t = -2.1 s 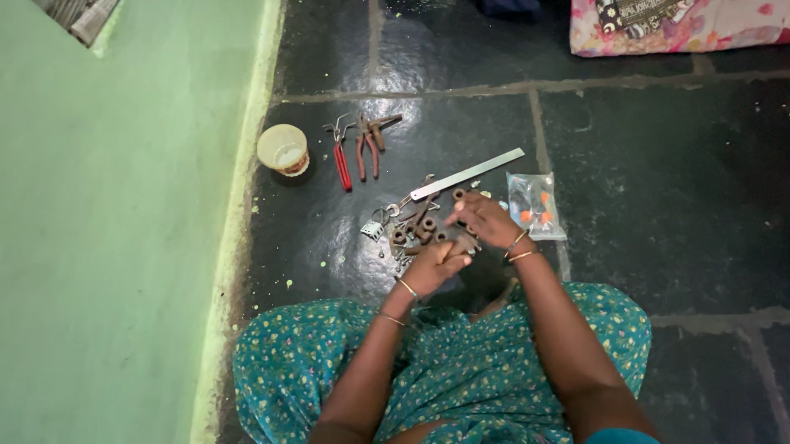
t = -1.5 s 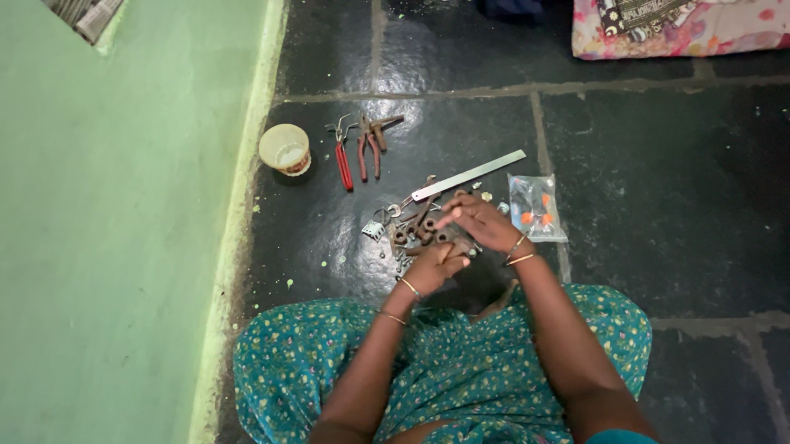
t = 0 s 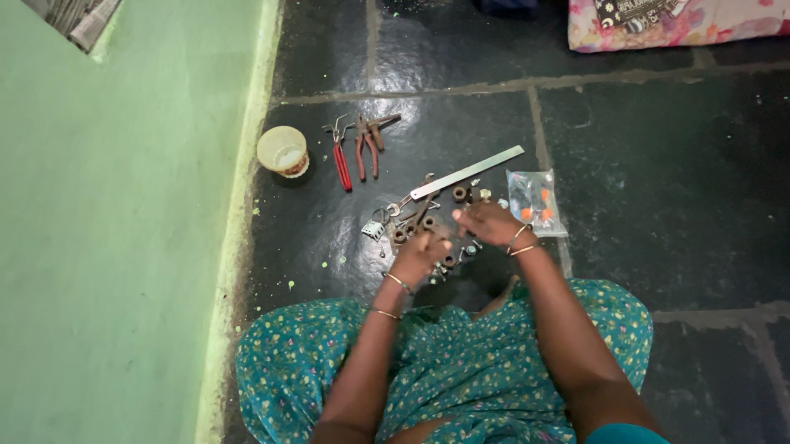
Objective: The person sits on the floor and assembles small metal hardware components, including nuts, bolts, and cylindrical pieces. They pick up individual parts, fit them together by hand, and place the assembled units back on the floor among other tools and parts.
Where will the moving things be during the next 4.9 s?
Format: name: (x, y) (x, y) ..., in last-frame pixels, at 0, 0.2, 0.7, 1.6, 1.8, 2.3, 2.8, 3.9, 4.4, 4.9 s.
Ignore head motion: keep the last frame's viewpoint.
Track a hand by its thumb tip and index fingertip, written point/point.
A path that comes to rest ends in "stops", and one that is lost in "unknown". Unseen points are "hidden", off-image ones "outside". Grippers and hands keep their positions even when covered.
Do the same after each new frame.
left hand: (448, 246)/(441, 249) (436, 240)/(437, 238) (442, 242)/(436, 242) (442, 243)/(432, 247) (458, 255)/(452, 259) (450, 252)/(451, 240) (434, 237)/(431, 237) (447, 245)/(442, 253) (438, 237)/(443, 246) (448, 245)/(447, 253)
right hand: (457, 214)/(468, 233) (458, 215)/(453, 233) (456, 214)/(465, 237) (451, 228)/(436, 236) (445, 222)/(437, 226) (446, 226)/(431, 230) (454, 214)/(449, 232) (449, 219)/(455, 227) (453, 219)/(444, 238) (449, 211)/(444, 221)

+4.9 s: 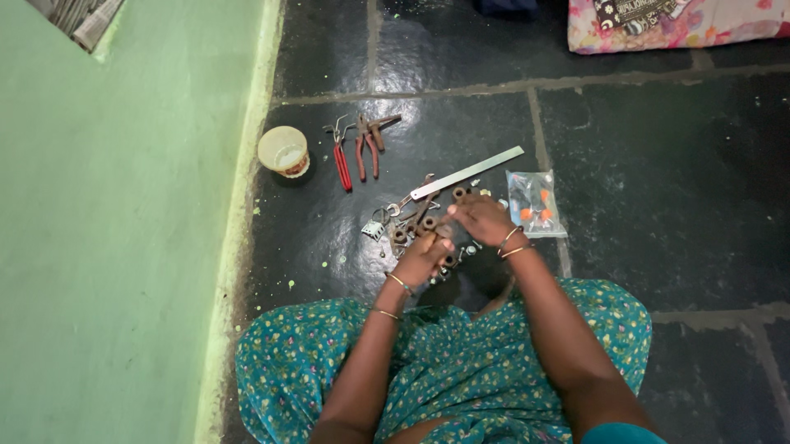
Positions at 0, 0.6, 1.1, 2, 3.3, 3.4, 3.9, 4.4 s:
rusty L-shaped metal fitting: (443, 229) (442, 235) (429, 223) (406, 230) (394, 135) stops
left hand: (450, 243)/(449, 252) (451, 244)/(449, 254) (419, 223)/(428, 238) (400, 221)/(402, 216) (411, 210)/(408, 206) (412, 210)/(408, 205) (399, 220)/(398, 214) (425, 230)/(422, 231)
right hand: (450, 209)/(445, 219) (448, 215)/(427, 223) (449, 229)/(451, 233) (419, 238)/(412, 227) (400, 143)/(398, 138) (403, 149)/(402, 141) (474, 186)/(470, 177) (476, 239)/(474, 220)

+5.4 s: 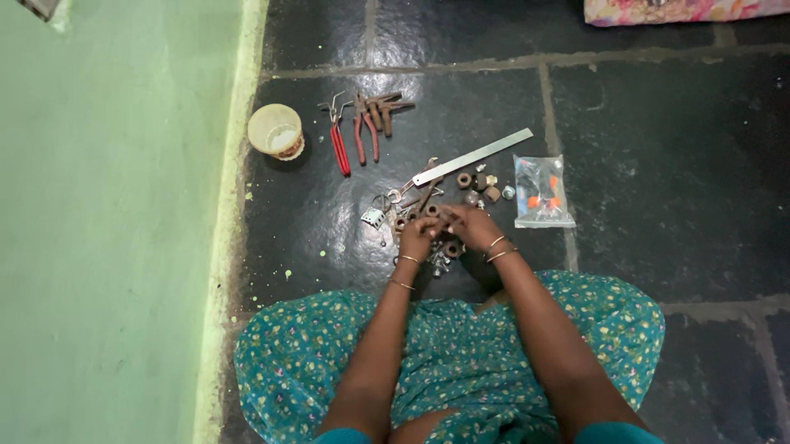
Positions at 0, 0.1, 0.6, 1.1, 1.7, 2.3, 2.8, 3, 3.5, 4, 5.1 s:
left hand: (439, 227)/(439, 221) (438, 230)/(440, 219) (452, 231)/(448, 221) (449, 225)/(444, 218) (444, 214)/(442, 223) (442, 213)/(444, 226) (427, 205)/(438, 211) (423, 201)/(434, 208) (418, 202)/(428, 210) (414, 201)/(425, 207) (413, 203)/(422, 210)
right hand: (450, 229)/(444, 208) (451, 224)/(445, 206) (447, 216)/(460, 216) (447, 216)/(449, 215) (448, 208)/(444, 217) (448, 208)/(440, 201) (446, 213)/(439, 201) (446, 213)/(441, 207) (444, 224)/(436, 206) (444, 215)/(437, 206) (445, 209)/(441, 211)

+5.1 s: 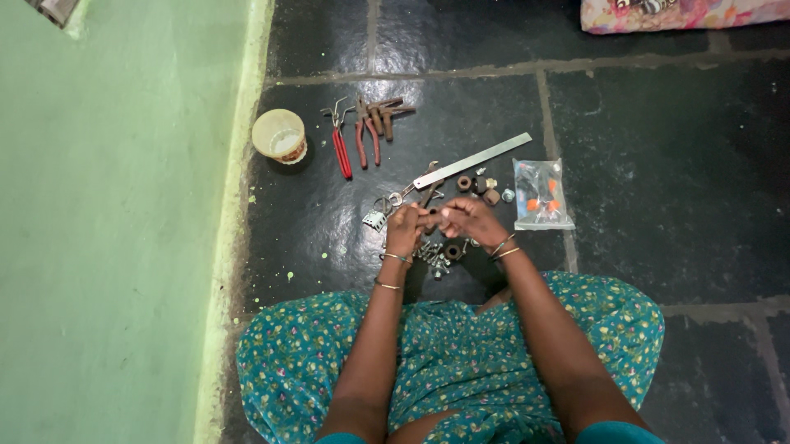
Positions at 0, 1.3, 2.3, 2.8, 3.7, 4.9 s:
large rusty bolt: (430, 220) (430, 220) (428, 220) (427, 220) (434, 216) (445, 208)
left hand: (415, 207)/(423, 214) (414, 205)/(422, 212) (413, 205)/(422, 214) (414, 205)/(423, 214) (425, 207)/(426, 205) (436, 214)/(434, 202)
right hand: (446, 213)/(442, 215) (439, 227)/(438, 215) (439, 226)/(439, 213) (438, 225)/(437, 214) (443, 216)/(442, 211) (440, 223)/(438, 219)

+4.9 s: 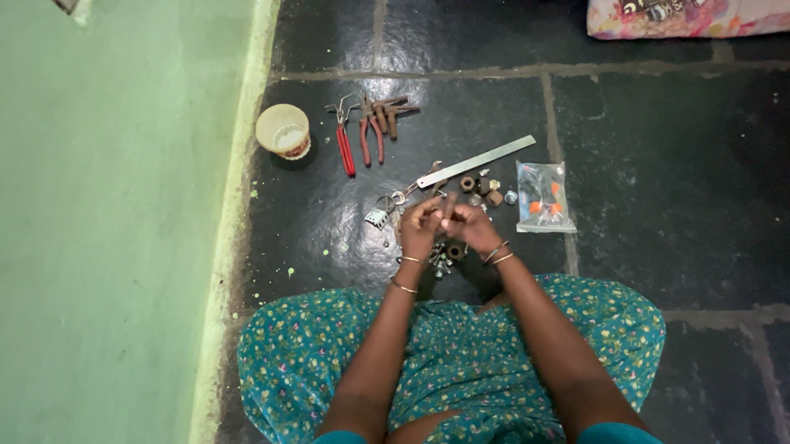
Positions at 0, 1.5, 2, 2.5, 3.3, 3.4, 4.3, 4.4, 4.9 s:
large rusty bolt: (448, 208) (433, 217) (437, 217) (445, 214) (422, 272) (417, 284) (431, 299) (430, 298) (451, 234)
left hand: (439, 214)/(437, 202) (418, 202)/(436, 227) (428, 202)/(435, 213) (437, 209)/(439, 211) (419, 259)/(418, 270) (414, 258)/(417, 268) (423, 297)/(428, 286) (421, 295)/(429, 283) (436, 242)/(437, 235)
right hand: (443, 223)/(441, 219) (441, 220)/(434, 211) (439, 216)/(439, 213) (453, 199)/(449, 208) (426, 286)/(432, 278) (419, 303)/(421, 287) (423, 312)/(428, 301) (427, 310)/(426, 301) (457, 239)/(455, 239)

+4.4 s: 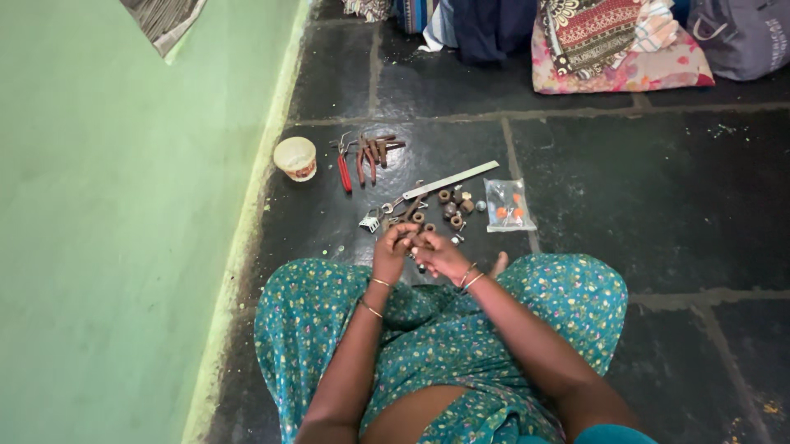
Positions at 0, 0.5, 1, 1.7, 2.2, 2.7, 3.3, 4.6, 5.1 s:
large rusty bolt: (416, 242) (434, 201) (422, 129) (411, 120) stops
rusty hex nut: (456, 222) (456, 222) (456, 222) (456, 222) (448, 210) (440, 213) (433, 206) stops
left hand: (408, 239)/(415, 228) (421, 210)/(423, 205) (436, 201)/(438, 200) (434, 206)/(438, 205) (437, 216)/(438, 214) (427, 201)/(433, 200) (422, 198)/(430, 209) (428, 195)/(429, 197) (413, 187)/(431, 201)
right hand: (414, 250)/(413, 248) (439, 206)/(437, 208) (420, 127)/(427, 127) (445, 144)/(444, 145) (444, 200)/(452, 196) (442, 201)/(443, 212) (434, 199)/(435, 201) (435, 197)/(433, 194) (436, 202)/(431, 192)

